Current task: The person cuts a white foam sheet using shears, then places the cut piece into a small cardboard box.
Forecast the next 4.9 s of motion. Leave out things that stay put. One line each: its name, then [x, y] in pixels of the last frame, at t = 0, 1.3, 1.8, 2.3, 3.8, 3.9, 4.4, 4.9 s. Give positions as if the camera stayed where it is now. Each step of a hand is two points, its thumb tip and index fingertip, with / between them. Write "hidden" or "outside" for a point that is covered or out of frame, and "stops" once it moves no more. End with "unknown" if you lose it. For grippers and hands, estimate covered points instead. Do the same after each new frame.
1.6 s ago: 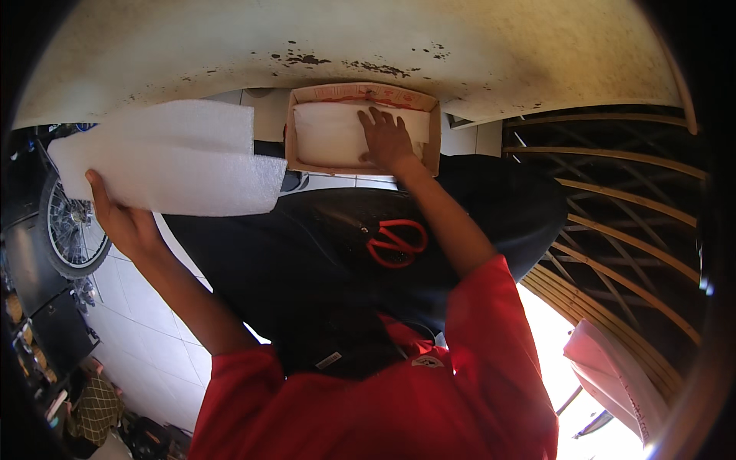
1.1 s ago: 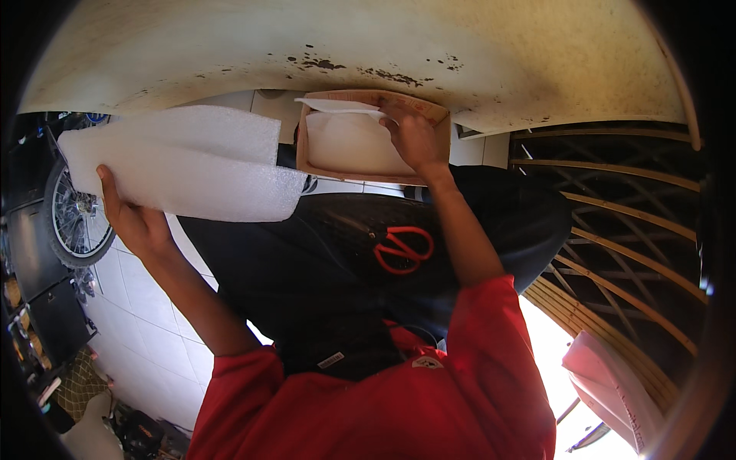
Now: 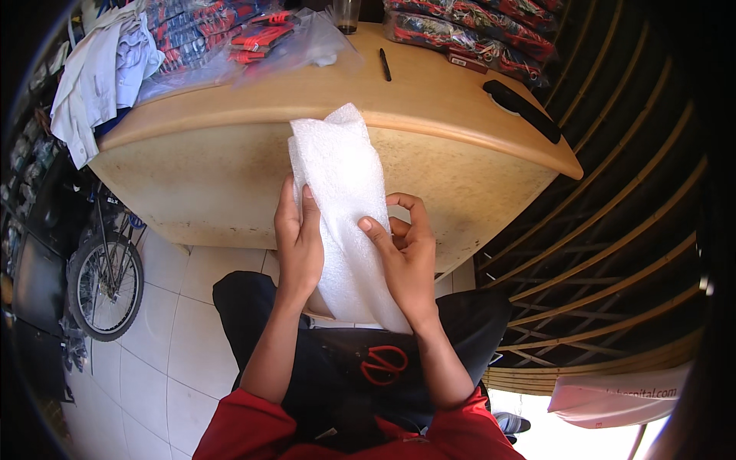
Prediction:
stack of white foam strips: [343, 213] [338, 220] [370, 206] [375, 208] [429, 83] [428, 87] [432, 89] [422, 94]
left hand: [315, 188]/[311, 169] [322, 180]/[320, 176] [358, 205]/[348, 192] [353, 201]/[360, 187] [439, 106]/[403, 96] [446, 109]/[415, 84] [463, 141]/[450, 100] [462, 145]/[456, 111]
right hand: [368, 219]/[384, 209] [343, 254]/[358, 223] [362, 237]/[379, 210] [380, 223]/[391, 204] [430, 66]/[450, 62] [427, 65]/[447, 55] [399, 64]/[427, 60] [400, 66]/[419, 66]

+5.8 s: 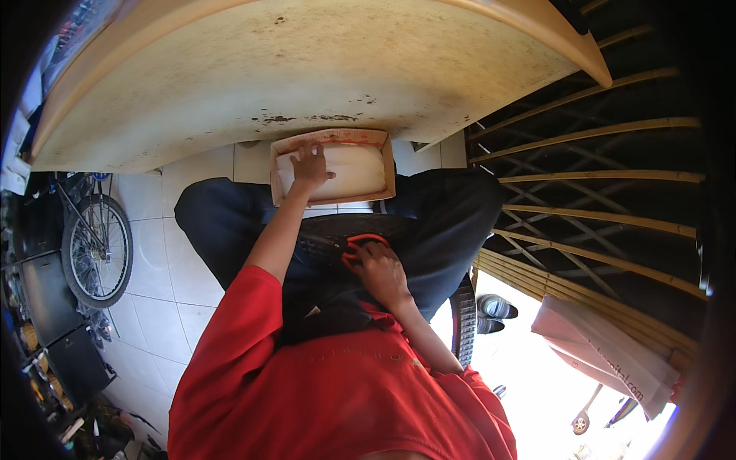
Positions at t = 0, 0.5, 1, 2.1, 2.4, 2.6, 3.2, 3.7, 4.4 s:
red-handled shears: [354, 247] [351, 251] [353, 245] [477, 210] [427, 193] [357, 178] [348, 187] [348, 214] [346, 216]
large white foam sheet: [343, 170] [343, 170] [350, 170] [356, 171] [358, 171] [350, 172] [340, 189] [339, 192] [358, 200]
left hand: [330, 178]/[315, 147] [312, 174]/[307, 157] [315, 178]/[318, 172] [321, 195]/[331, 190] [320, 194]/[329, 193] [318, 198]/[328, 195] [323, 194]/[327, 190] [320, 199]/[327, 195] [341, 202]/[345, 196]
right hand: [358, 266]/[360, 253] [361, 260]/[363, 245] [362, 257]/[362, 245] [463, 219]/[458, 218] [400, 197]/[413, 197] [355, 191]/[370, 179] [356, 197]/[358, 182] [357, 216]/[354, 204] [357, 219]/[355, 206]

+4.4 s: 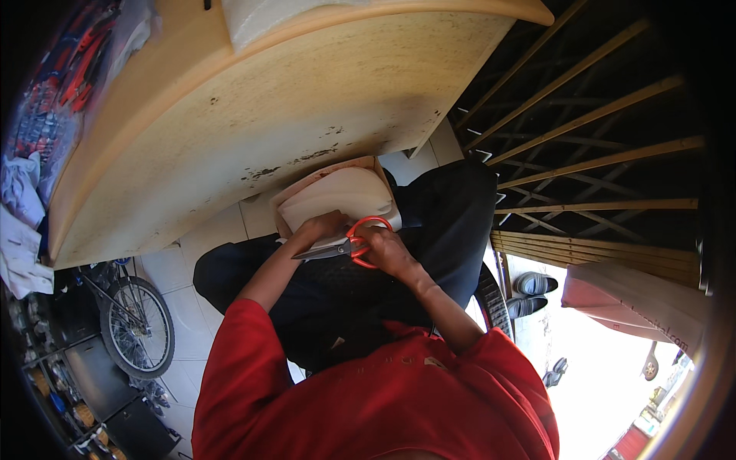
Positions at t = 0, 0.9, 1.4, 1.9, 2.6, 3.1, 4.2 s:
red-handled shears: [351, 245] [371, 285] [424, 262] [396, 231] [349, 293] [404, 339] [403, 322]
large white foam sheet: [343, 233] [363, 242] [348, 263] [328, 281] [210, 313] [246, 290] [301, 251]
left hand: [348, 231]/[351, 225] [337, 218]/[341, 212] [332, 225]/[335, 220] [267, 308]/[287, 271] [231, 351]/[227, 341] [252, 309]/[237, 289] [329, 285]/[291, 256]
right hand: [363, 245]/[357, 233] [396, 284]/[377, 272] [433, 267]/[431, 242] [429, 242]/[409, 208] [335, 326]/[351, 303] [400, 371]/[410, 344] [400, 348]/[405, 351]

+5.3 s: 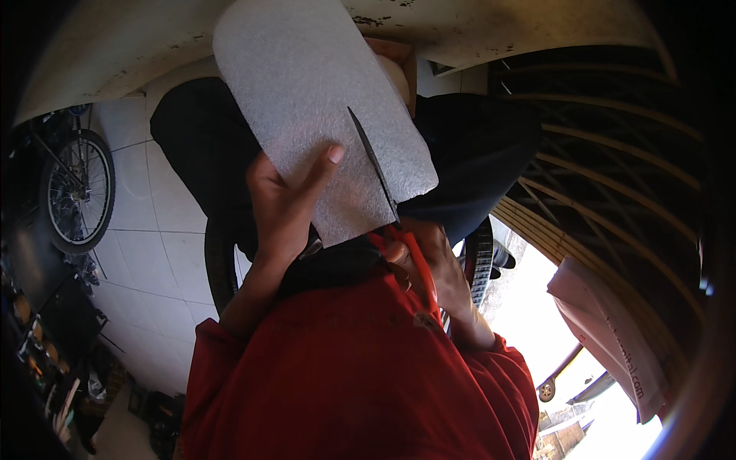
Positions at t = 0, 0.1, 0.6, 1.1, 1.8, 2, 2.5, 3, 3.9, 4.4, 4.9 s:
red-handled shears: [398, 224] [397, 224] [397, 234] [400, 226] [406, 251] [414, 250] [415, 236] [400, 217] [390, 206] [379, 193] [379, 218]
large white foam sheet: [322, 115] [323, 112] [309, 123] [329, 125] [304, 125] [315, 134] [327, 127] [341, 124] [335, 145] [339, 139] [329, 144]
left hand: [336, 152]/[321, 140] [331, 146]/[319, 136] [306, 117]/[296, 114] [335, 136]/[318, 124] [293, 108]/[287, 106] [304, 115]/[297, 112] [336, 135]/[327, 130] [341, 141]/[332, 131] [342, 135]/[337, 133] [314, 114]/[310, 103] [309, 104]/[302, 97]
right hand: [376, 257]/[400, 252] [371, 254]/[398, 254] [375, 269]/[405, 259] [377, 258]/[397, 251] [394, 283]/[407, 264] [417, 287]/[419, 284] [426, 262]/[420, 280] [380, 255]/[396, 245] [392, 240]/[390, 238] [360, 225]/[376, 231] [375, 252]/[385, 247]

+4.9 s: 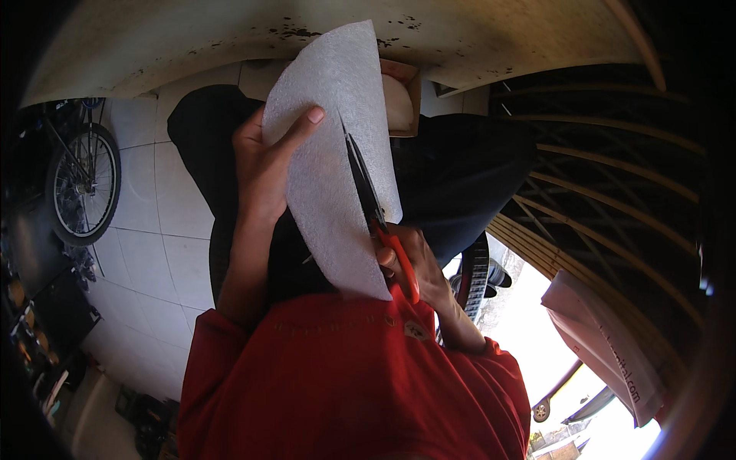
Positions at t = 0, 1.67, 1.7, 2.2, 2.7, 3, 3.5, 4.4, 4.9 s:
red-handled shears: [379, 227] [384, 194] [383, 194] [386, 187] [390, 187] [405, 201] [458, 197] [464, 192] [462, 190]
large white foam sheet: [336, 155] [355, 164] [354, 163] [372, 149] [377, 88] [439, 135] stops
curved white foam strip: hidden hidden hidden hidden [352, 214] [358, 221] [384, 126] outside hidden
left hand: [321, 116]/[314, 109] [332, 107]/[341, 79] [332, 104]/[341, 76] [359, 128]/[365, 99] [364, 121]/[383, 106] [361, 171]/[366, 151] [360, 132]/[358, 104] unknown
right hand: [375, 256]/[385, 256] [365, 221]/[381, 233] [366, 221]/[382, 233] [368, 217]/[399, 223] [369, 216]/[399, 224] [387, 222]/[403, 230] [454, 204]/[432, 216] [469, 192]/[442, 211] [467, 191]/[442, 210]

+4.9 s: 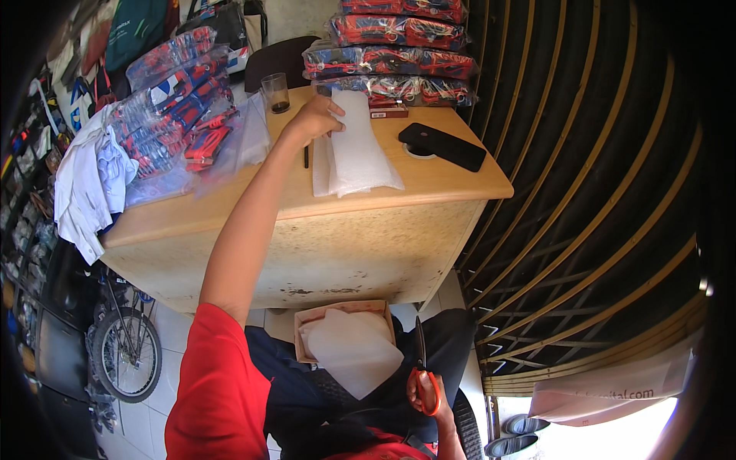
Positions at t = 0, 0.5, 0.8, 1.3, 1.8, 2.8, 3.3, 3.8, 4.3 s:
red-handled shears: [423, 373] [428, 375] [432, 375] [428, 373] [421, 374] [404, 379] [378, 406] stops
large white foam sheet: [353, 348] [353, 348] [353, 348] [359, 339] [311, 331] [227, 341] [253, 347] stops
curved white foam strip: [359, 140] [363, 191] hidden hidden hidden hidden hidden hidden hidden
left hand: [343, 131]/[343, 119] [314, 196]/[319, 192] [335, 357]/[313, 373] [359, 358]/[347, 356] [308, 365]/[293, 353] [270, 370]/[261, 359] stops
right hand: [424, 371]/[415, 391] [438, 376]/[420, 397] [444, 375]/[422, 397] [436, 374]/[419, 393] [416, 378]/[406, 384] [392, 395]/[393, 394] [368, 431]/[385, 420] [362, 436]/[379, 424] [366, 433]/[378, 427]

